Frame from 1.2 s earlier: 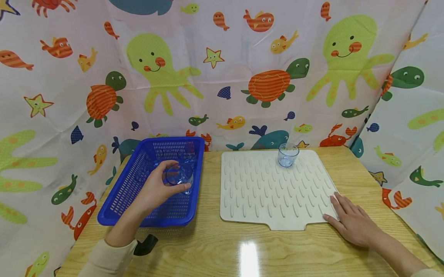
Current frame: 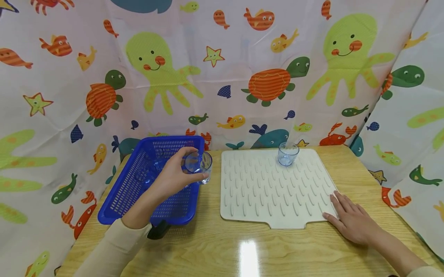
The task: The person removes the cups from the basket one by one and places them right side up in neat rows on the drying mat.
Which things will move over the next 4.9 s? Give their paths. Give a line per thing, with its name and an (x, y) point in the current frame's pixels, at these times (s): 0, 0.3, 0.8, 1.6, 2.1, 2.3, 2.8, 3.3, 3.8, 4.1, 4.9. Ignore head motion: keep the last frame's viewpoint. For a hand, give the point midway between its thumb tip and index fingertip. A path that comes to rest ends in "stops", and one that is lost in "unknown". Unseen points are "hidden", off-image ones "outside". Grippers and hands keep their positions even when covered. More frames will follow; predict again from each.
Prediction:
clear blue glass cup: (198, 166) (202, 165) (212, 162) (226, 159) (236, 158) (240, 157) (250, 155) (262, 155) (281, 160) (290, 162) (298, 167)
left hand: (205, 161) (209, 160) (218, 157) (232, 156) (241, 154) (246, 154) (256, 151) (268, 152) (286, 158) (295, 158) (303, 164)

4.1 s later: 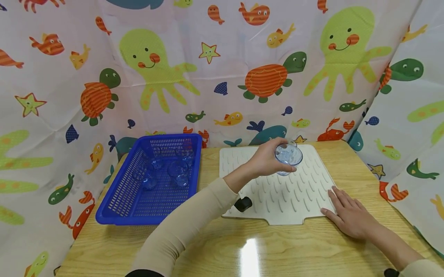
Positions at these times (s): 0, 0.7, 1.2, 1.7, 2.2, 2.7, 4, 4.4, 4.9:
clear blue glass cup: (287, 158) (296, 164) (300, 173) (301, 176) stops
left hand: (293, 155) (300, 160) (303, 169) (305, 172) (301, 170) (303, 170) (308, 172) stops

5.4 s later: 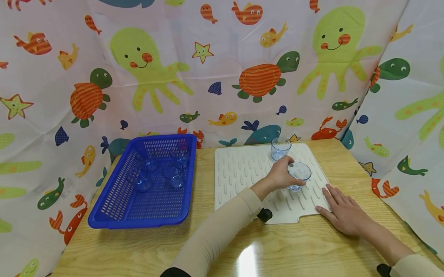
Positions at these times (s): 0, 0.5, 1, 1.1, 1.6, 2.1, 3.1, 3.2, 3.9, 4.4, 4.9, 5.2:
left hand: (301, 171) (300, 171) (295, 169) (293, 168) (286, 166) (279, 160) (238, 155) (232, 155) (198, 156) (179, 156) (174, 161) (176, 166)

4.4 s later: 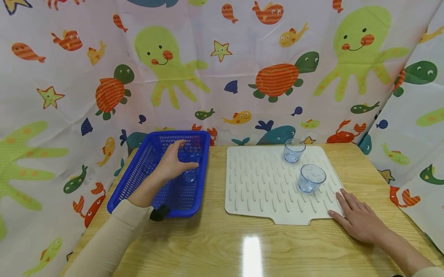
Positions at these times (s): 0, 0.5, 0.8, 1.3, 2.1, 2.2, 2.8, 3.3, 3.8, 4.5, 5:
clear blue glass cup: (188, 173) (188, 173) (188, 173) (187, 171) (187, 169) (187, 167) (187, 162) (189, 158) (190, 156) (192, 153) (197, 150)
left hand: (194, 152) (188, 157) (189, 162) (191, 166) (193, 165) (193, 164) (194, 158) (196, 155) (196, 152) (198, 148) (203, 146)

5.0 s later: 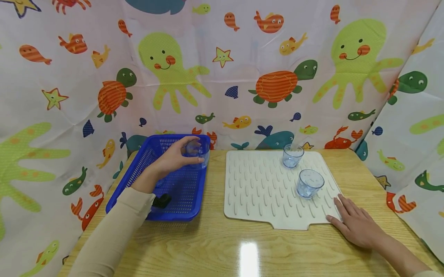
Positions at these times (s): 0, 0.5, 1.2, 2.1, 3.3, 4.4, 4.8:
clear blue glass cup: (198, 153) (206, 150) (217, 148) (228, 145) (239, 143) (253, 145) (257, 147)
left hand: (204, 149) (211, 145) (223, 143) (233, 142) (243, 140) (257, 141) (260, 144)

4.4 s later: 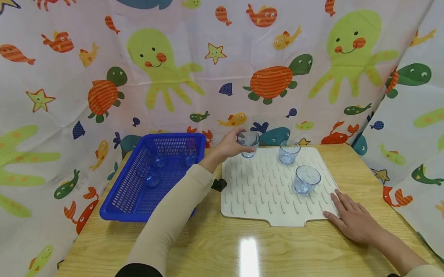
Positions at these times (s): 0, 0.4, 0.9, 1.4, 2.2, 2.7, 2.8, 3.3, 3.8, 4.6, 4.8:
clear blue glass cup: (248, 143) (252, 146) (257, 149) (260, 151) stops
left hand: (252, 139) (256, 142) (259, 145) (262, 147) (265, 148) (260, 146) (258, 147) (254, 154) (251, 157) (242, 154) (234, 151)

